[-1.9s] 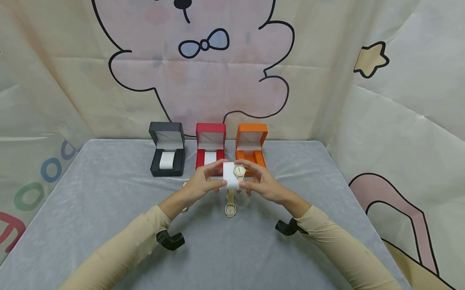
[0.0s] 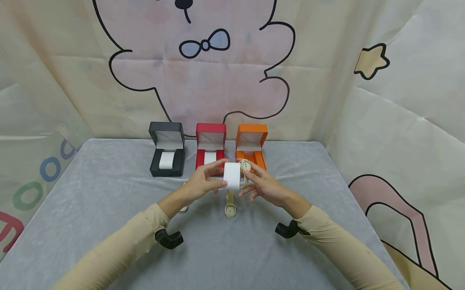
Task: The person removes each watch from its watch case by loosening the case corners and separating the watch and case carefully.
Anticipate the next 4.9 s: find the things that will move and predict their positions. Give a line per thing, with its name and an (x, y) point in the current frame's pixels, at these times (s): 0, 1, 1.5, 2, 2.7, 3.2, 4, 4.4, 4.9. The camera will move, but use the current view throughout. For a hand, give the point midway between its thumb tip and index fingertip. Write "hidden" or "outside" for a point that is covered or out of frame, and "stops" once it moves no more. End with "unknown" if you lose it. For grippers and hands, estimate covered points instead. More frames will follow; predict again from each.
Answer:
white watch cushion: (232, 176) (233, 179) (234, 179) (234, 181) (231, 176) (234, 173) (241, 171) (242, 168) (245, 167)
cream round-faced wristwatch: (246, 169) (246, 175) (247, 175) (248, 178) (251, 171) (256, 173) (266, 178) (270, 181) (276, 186)
left hand: (232, 172) (233, 176) (233, 175) (233, 177) (230, 172) (234, 169) (240, 167) (240, 165) (244, 162)
right hand: (244, 166) (244, 166) (245, 167) (245, 169) (254, 167) (260, 169) (269, 175) (274, 178) (280, 183)

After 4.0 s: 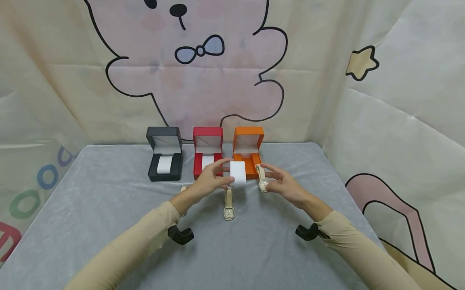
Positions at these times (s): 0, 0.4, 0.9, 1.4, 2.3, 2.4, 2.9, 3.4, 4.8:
white watch cushion: (238, 173) (239, 170) (242, 168) (243, 165) (247, 163) (247, 163) (250, 160) stops
cream round-faced wristwatch: (262, 179) (267, 182) (273, 187) (276, 192) (284, 197) stops
left hand: (237, 169) (237, 167) (241, 164) (242, 161) (246, 158) (246, 158) (249, 156) stops
right hand: (266, 176) (271, 179) (277, 183) (281, 188) (287, 194) (288, 195) stops

